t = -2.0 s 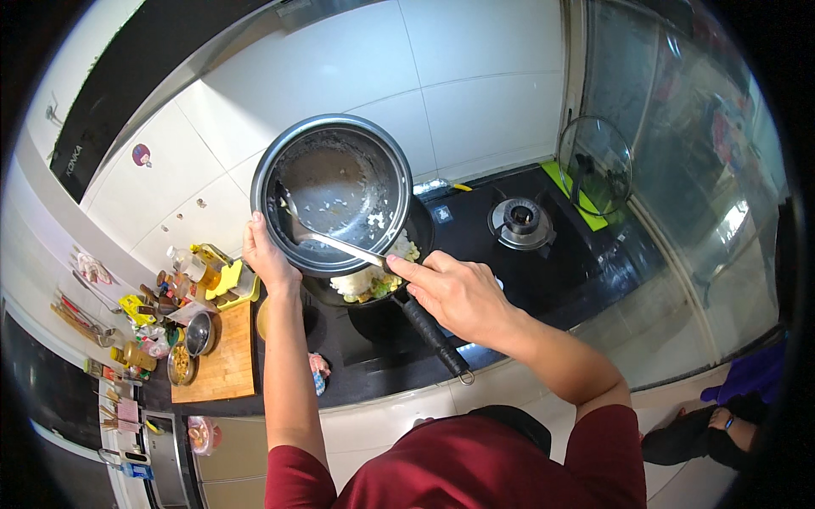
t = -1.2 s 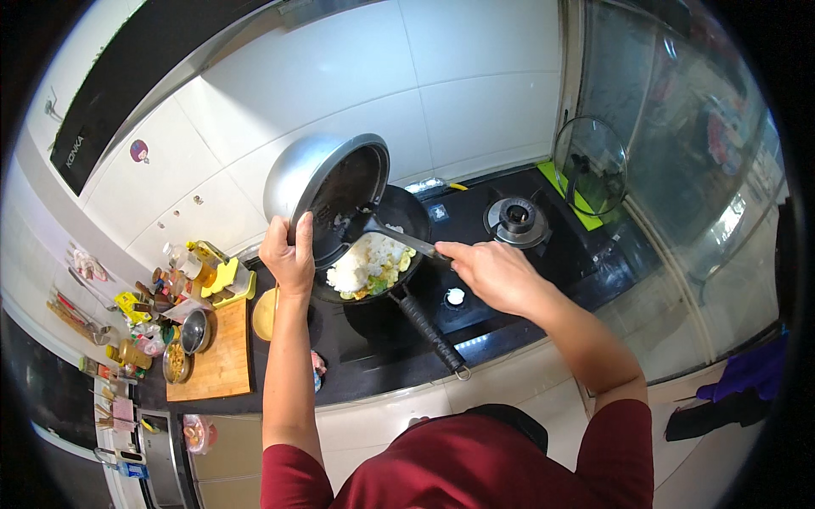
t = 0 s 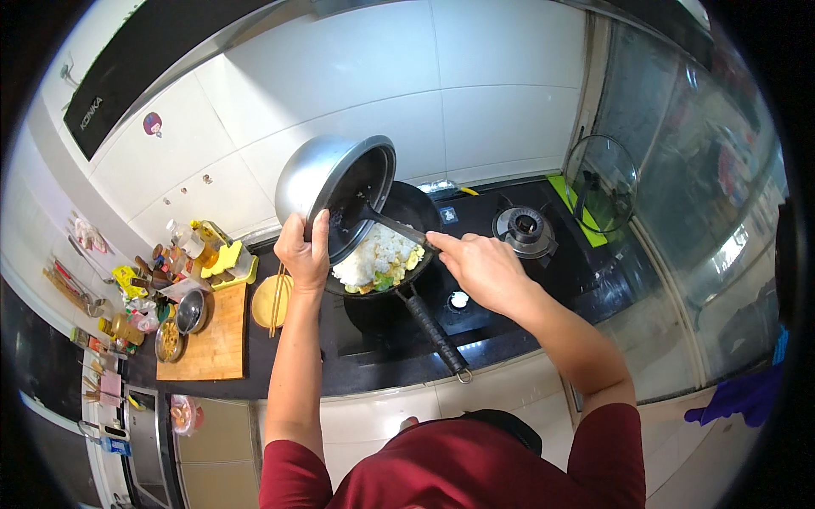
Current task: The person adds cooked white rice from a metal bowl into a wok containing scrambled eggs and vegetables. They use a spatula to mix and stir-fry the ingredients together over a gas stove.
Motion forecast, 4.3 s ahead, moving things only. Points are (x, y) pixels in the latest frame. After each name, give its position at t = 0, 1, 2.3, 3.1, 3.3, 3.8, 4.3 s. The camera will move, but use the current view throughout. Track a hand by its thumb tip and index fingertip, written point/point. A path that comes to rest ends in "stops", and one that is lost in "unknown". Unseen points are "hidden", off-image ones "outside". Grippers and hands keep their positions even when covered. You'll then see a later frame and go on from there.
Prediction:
large metal rice cooker bowl: (335, 193) (201, 333) (203, 340) stops
metal spatula with black handle: (397, 227) (399, 237) (413, 235) (390, 245) (378, 274) (383, 249) (398, 260)
left hand: (324, 212)/(306, 233) (180, 363)/(189, 359) (225, 377)/(229, 376) (323, 374)/(325, 376) (322, 380)/(324, 381) (330, 386)/(330, 387) (331, 390)/(332, 391)
right hand: (451, 256)/(441, 238) (423, 266)/(422, 243) (450, 249)/(445, 237) (437, 268)/(427, 251) (420, 300)/(412, 282) (410, 270)/(415, 268) (424, 284)/(426, 277)

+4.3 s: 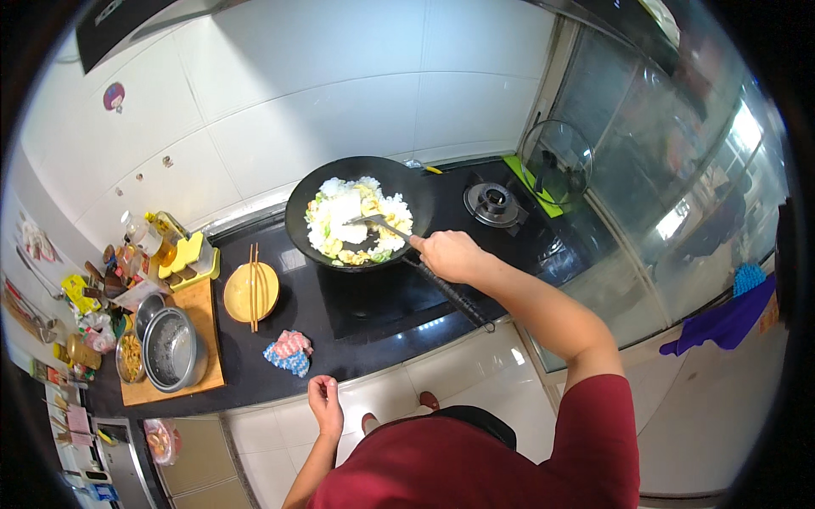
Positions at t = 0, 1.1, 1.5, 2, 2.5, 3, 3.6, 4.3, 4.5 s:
metal spatula with black handle: (396, 232) (405, 241) (405, 241) (405, 241) (405, 241) (405, 241) (401, 230) (373, 225) (379, 209)
left hand: (329, 380)/(329, 381) (336, 369)/(345, 372) (337, 377)/(345, 379) (332, 391)/(339, 392) (312, 357)/(302, 355) (312, 354)/(304, 349) (391, 343)/(392, 340) (432, 277)/(442, 286) (405, 288)/(416, 302)
right hand: (426, 252)/(424, 246) (434, 271)/(443, 266) (436, 236)/(435, 231) (431, 225)/(428, 224) (487, 312)/(488, 313) (342, 363)/(343, 361) (446, 258)/(432, 235) (403, 232)/(405, 232) (411, 219)/(409, 218)

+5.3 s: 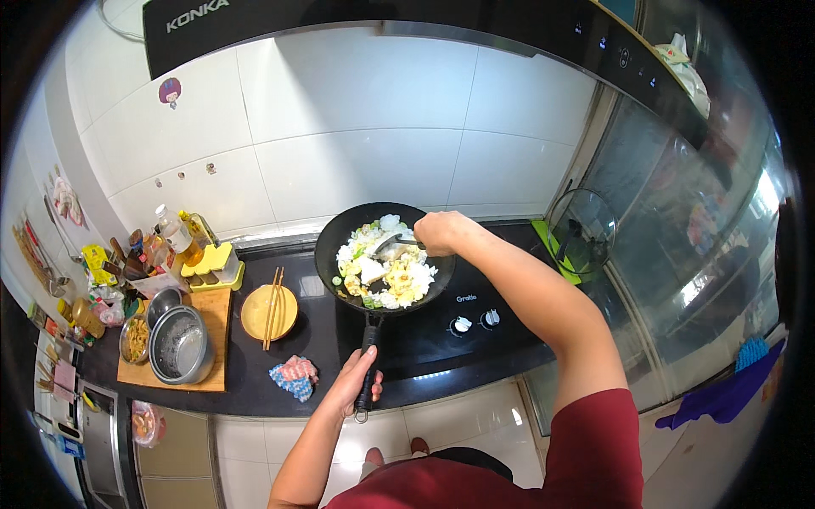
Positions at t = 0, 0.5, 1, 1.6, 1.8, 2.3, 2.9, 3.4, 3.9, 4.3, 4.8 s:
metal spatula with black handle: (406, 242) (427, 256) (418, 250) (422, 232) (411, 237) (419, 229) (424, 233) (415, 247) (430, 238) (430, 256) (430, 233)
left hand: (373, 346)/(375, 354) (359, 336)/(372, 350) (360, 344)/(363, 334) (356, 345)/(355, 336) stops
right hand: (435, 246)/(433, 244) (456, 269)/(452, 263) (464, 257)/(445, 250) (470, 235)/(448, 226) (451, 237)/(433, 234) (462, 238)/(444, 224) (465, 238)/(447, 223) (448, 248)/(434, 241) (460, 243)/(448, 231) (463, 255)/(448, 247) (464, 235)/(450, 226)

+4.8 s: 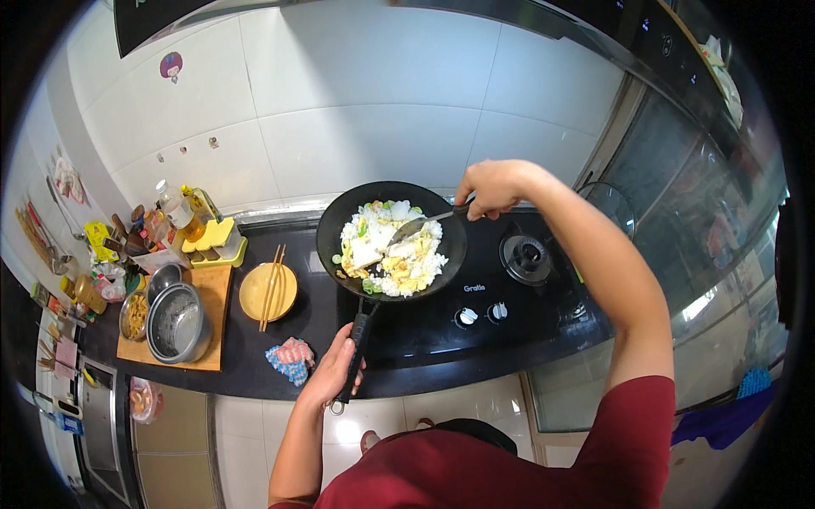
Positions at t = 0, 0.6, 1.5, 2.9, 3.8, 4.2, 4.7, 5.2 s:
metal spatula with black handle: (438, 216) (411, 231) (425, 223) (409, 216) (418, 215) (416, 214) (409, 226) (399, 235)
right hand: (475, 222)/(460, 210) (443, 234)/(441, 226) (472, 228)/(457, 216) (440, 228)/(438, 220) (450, 224)/(443, 216) (449, 225)/(436, 209) (436, 238)/(425, 221) (424, 242)/(422, 238)

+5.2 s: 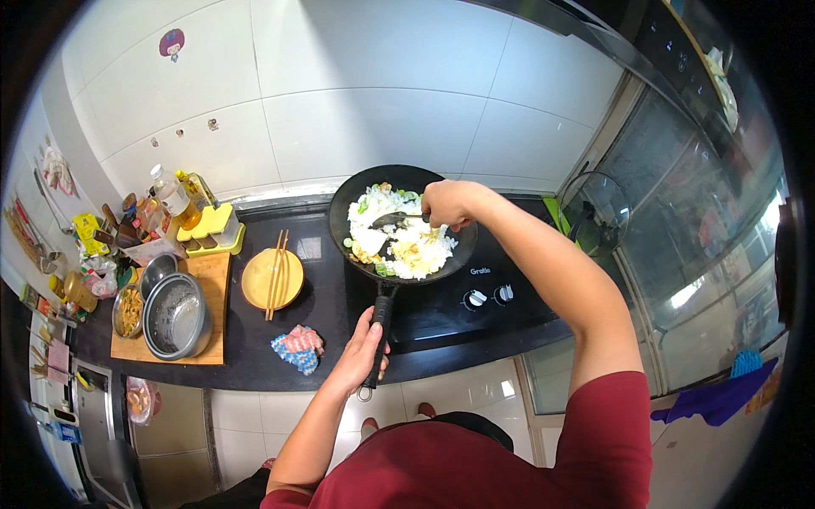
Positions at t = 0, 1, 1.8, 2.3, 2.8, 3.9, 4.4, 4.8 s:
metal spatula with black handle: (411, 218) (390, 227) (412, 232) (418, 223) (403, 226) (414, 211) (403, 229) (476, 204)
left hand: (377, 321)/(377, 307) (389, 329)/(380, 309) (384, 320)/(380, 306) (375, 322)/(377, 308) (386, 323)/(384, 309) (363, 318)/(366, 304) stops
right hand: (438, 224)/(433, 221) (422, 235)/(416, 231) (447, 245)/(429, 228) (450, 223)/(450, 223) (423, 228)/(428, 228) (444, 228)/(442, 215) (436, 246)/(433, 239) (501, 213)/(499, 215)

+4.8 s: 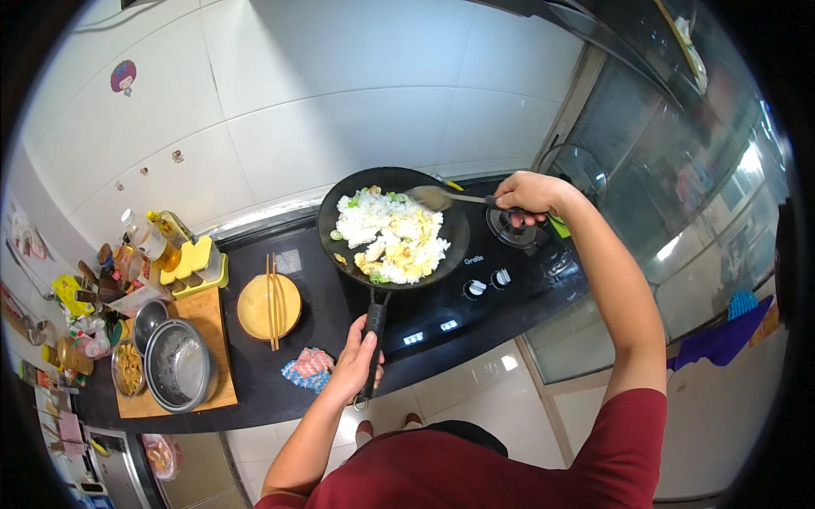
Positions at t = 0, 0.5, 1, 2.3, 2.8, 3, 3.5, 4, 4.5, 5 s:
metal spatula with black handle: (469, 199) (432, 217) (472, 254) (440, 250) (429, 237) (466, 217) (400, 219) (464, 257) (464, 244) (444, 238)
right hand: (496, 205)/(492, 206) (457, 219)/(454, 223) (519, 271)/(510, 254) (485, 270)/(478, 252) (463, 258)/(465, 253) (499, 232)/(498, 228) (439, 235)/(428, 220) (514, 271)/(503, 255) (509, 260)/(501, 244) (480, 255)/(480, 247)

